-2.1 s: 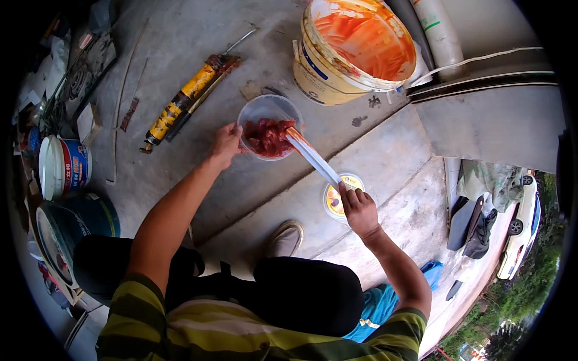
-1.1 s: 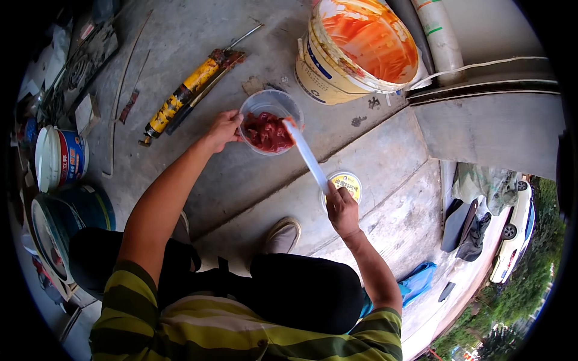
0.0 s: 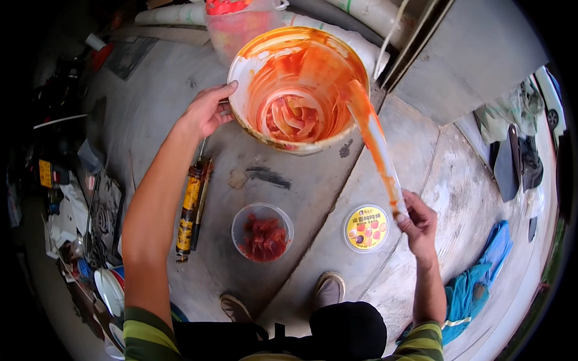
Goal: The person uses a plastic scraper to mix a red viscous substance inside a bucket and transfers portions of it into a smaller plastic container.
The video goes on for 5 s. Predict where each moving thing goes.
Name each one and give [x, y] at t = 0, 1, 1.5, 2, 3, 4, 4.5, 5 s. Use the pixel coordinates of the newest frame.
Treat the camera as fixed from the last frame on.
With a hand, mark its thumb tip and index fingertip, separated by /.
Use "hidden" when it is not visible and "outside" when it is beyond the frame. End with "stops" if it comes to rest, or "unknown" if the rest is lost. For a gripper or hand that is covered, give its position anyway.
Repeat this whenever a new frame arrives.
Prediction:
long white plastic scraper: [378, 149] [338, 115] [345, 125] [322, 128] [337, 98] [307, 104] [323, 119] [341, 138]
large yellow bucket smeared with orange-red paste: [298, 90] [347, 137] [349, 142] [350, 145] [348, 141] [342, 143] [305, 140] [267, 131]
left hand: [236, 79]/[241, 83] [307, 109]/[304, 89] [307, 119]/[306, 96] [313, 120]/[309, 97] [304, 109]/[302, 91] [294, 107]/[294, 90] [242, 82]/[250, 81] [216, 85]/[218, 92]
right hand: [396, 213]/[399, 189] [340, 144]/[340, 130] [355, 144]/[350, 124] [332, 140]/[329, 136] [345, 123]/[343, 107] [325, 123]/[319, 110] [367, 142]/[365, 138] unknown

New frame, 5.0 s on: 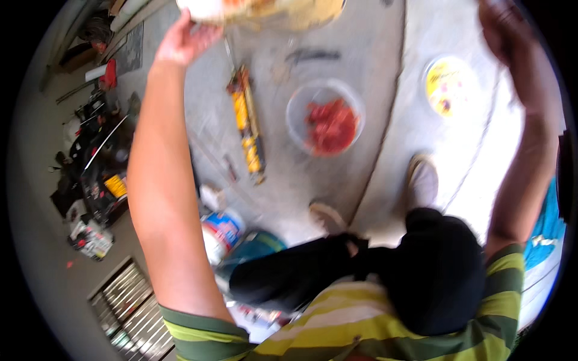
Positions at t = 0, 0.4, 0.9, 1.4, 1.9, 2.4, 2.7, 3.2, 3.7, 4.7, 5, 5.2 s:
long white plastic scraper: outside outside [395, 117] [385, 121] [385, 123] [401, 122] [425, 109] [415, 123] [413, 121] outside outside outside
large yellow bucket smeared with orange-red paste: [264, 9] outside outside outside outside outside outside outside outside outside outside outside
left hand: [184, 8]/[198, 12] [192, 49]/[215, 49] [272, 120]/[283, 120] [289, 119]/[294, 118] [293, 123]/[297, 122] [293, 122]/[296, 121] [295, 122]/[297, 120] [294, 123]/[296, 121] [295, 126]/[298, 126] [183, 1]/[199, 0] outside outside

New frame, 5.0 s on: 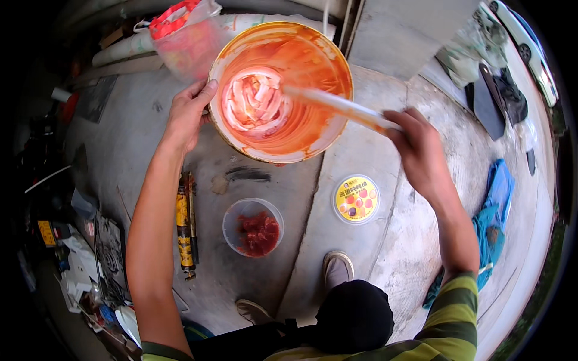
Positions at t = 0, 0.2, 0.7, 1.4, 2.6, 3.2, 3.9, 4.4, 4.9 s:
long white plastic scraper: [343, 107] [313, 97] [300, 92] [297, 72] [293, 118] [286, 123] [265, 125] [298, 126] [299, 134]
large yellow bucket smeared with orange-red paste: [281, 92] [292, 98] [303, 115] [309, 118] [302, 116] [299, 116] [297, 124] [298, 128] [298, 134]
left hand: [218, 78]/[225, 80] [227, 82]/[231, 81] [251, 98]/[249, 86] [255, 93]/[253, 82] [247, 94]/[244, 83] [241, 101]/[239, 89] [239, 116]/[237, 102] [241, 124]/[235, 107] [248, 148]/[238, 122]
right hand: [396, 131]/[387, 117] [350, 109]/[341, 98] [314, 108]/[310, 97] [311, 93]/[309, 84] [304, 128]/[303, 122] [297, 119]/[302, 119] [268, 133]/[270, 134] [304, 130]/[301, 119] [316, 155]/[298, 120]

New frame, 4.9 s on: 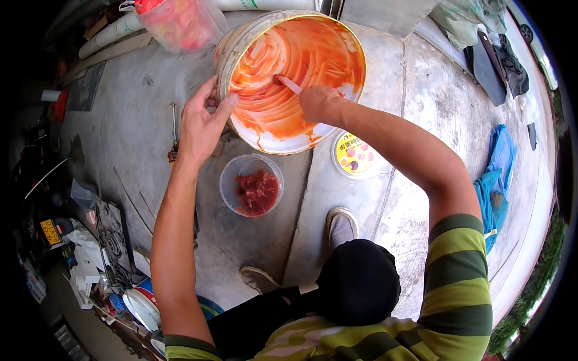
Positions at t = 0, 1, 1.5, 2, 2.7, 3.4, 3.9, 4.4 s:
long white plastic scraper: [293, 87] [244, 104] [314, 97] [296, 155] [290, 167] [300, 185] [313, 186] [360, 138]
large yellow bucket smeared with orange-red paste: [290, 81] [285, 78] [242, 48] [223, 58] [234, 55] stops
left hand: [239, 94]/[227, 73] [224, 90]/[219, 72] [171, 66]/[182, 67] [157, 79]/[175, 81] [221, 196]/[233, 195] [216, 195]/[234, 192] [229, 192]/[235, 191] [220, 180]/[226, 185]
right hand: [311, 106]/[291, 73] [247, 109]/[255, 114] [369, 135]/[346, 127] [350, 193]/[336, 174] [329, 174]/[317, 166] [346, 190]/[324, 181] [361, 190]/[341, 180] [391, 171]/[379, 147]

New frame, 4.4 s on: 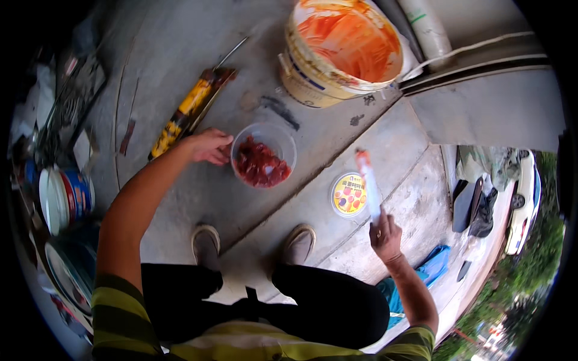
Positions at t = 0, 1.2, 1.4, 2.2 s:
long white plastic scraper: [370, 187] [409, 145] [403, 151] [411, 101]
large yellow bucket smeared with orange-red paste: [341, 51] [366, 75] [369, 74] [382, 99]
left hand: [232, 131]/[231, 139] [387, 21]/[375, 20] [380, 29]/[369, 21] [427, 68]/[427, 59]
right hand: [375, 224]/[381, 202] [416, 175]/[405, 161] [407, 180]/[399, 167] [408, 131]/[410, 123]

